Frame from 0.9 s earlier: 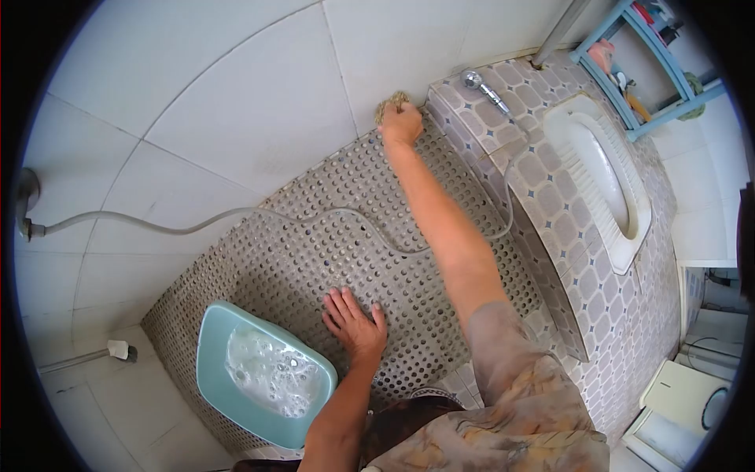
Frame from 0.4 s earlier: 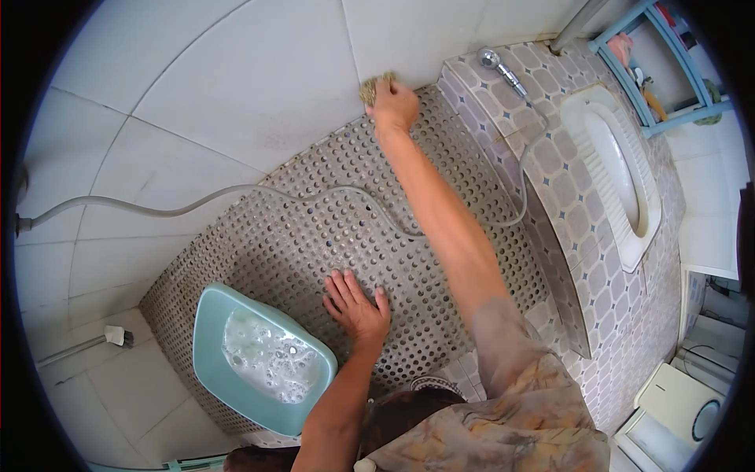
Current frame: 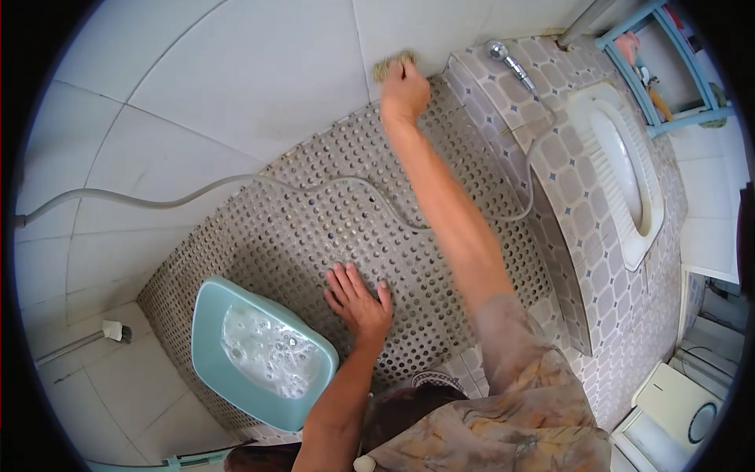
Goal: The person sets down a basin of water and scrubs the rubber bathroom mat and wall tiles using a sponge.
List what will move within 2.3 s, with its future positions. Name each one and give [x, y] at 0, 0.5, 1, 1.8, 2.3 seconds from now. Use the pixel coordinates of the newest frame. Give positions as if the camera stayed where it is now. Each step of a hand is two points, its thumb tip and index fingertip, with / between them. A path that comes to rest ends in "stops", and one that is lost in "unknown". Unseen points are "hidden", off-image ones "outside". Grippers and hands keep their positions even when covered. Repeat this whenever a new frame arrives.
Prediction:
tan scrubbing sponge: [393, 65] [438, 61] [369, 96] [435, 59] [434, 42]
right hand: [396, 67]/[393, 74] [435, 60]/[432, 65] [374, 88]/[370, 93] [434, 59]/[430, 62] [431, 44]/[436, 39]

